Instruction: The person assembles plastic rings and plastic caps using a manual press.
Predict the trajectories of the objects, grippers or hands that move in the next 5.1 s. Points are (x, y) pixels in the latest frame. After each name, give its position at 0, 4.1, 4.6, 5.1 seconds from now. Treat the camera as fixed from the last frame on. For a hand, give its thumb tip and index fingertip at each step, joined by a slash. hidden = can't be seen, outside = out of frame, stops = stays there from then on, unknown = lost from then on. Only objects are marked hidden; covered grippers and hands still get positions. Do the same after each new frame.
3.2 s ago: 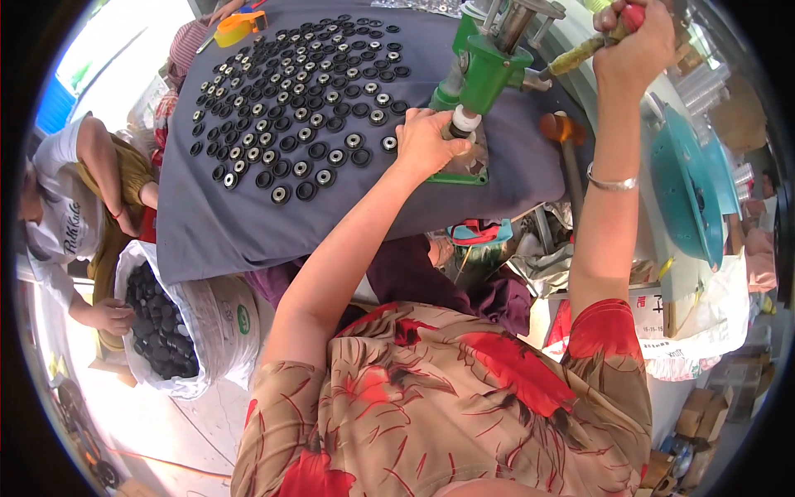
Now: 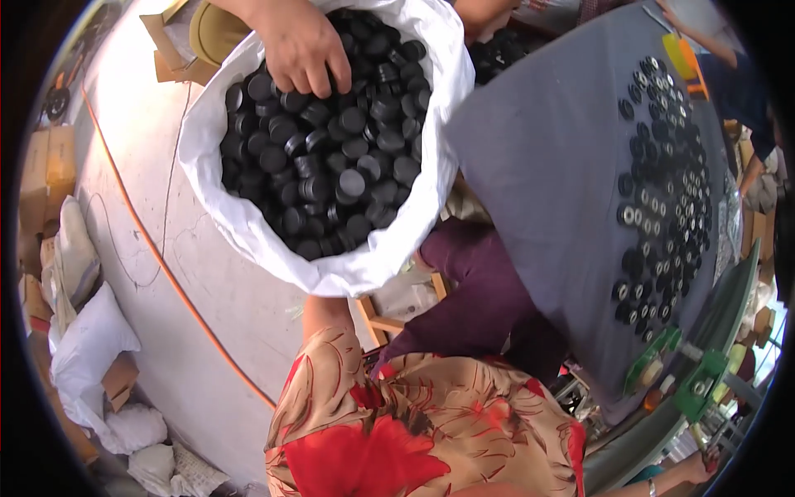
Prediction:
white sack of black plastic caps: (325, 143) (310, 127) (315, 151) (308, 110)
left hand: (356, 189)/(353, 177) (235, 161)/(242, 141) (325, 249)/(289, 258) (265, 126)/(258, 119)

